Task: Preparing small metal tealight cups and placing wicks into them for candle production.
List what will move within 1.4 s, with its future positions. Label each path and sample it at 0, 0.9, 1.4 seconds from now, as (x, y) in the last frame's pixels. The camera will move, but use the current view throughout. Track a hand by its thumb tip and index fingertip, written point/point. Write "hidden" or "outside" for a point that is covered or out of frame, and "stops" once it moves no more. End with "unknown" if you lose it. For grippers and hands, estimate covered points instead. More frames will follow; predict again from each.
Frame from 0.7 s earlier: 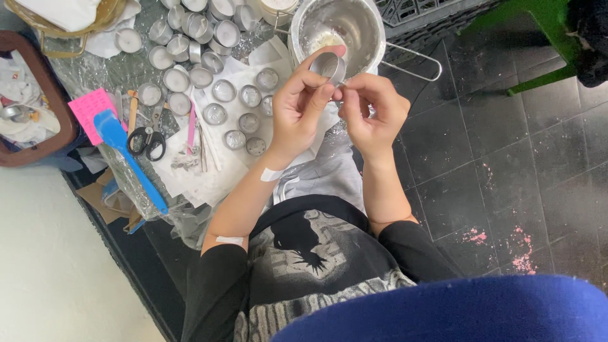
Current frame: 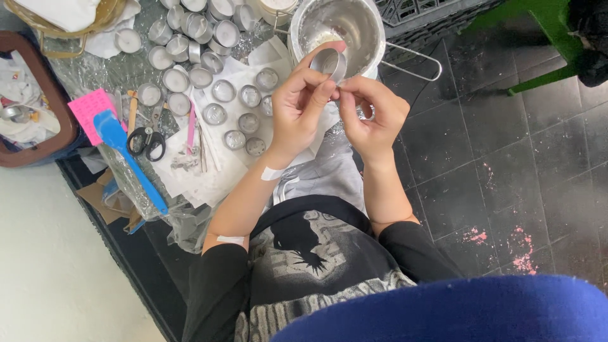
short candle wick: (338, 85) (361, 55) (362, 36)
left hand: (329, 85)/(334, 89) (305, 72)/(316, 64) (309, 62)/(327, 57)
right hand: (344, 87)/(348, 82) (363, 60)/(366, 52) (353, 36)/(372, 46)

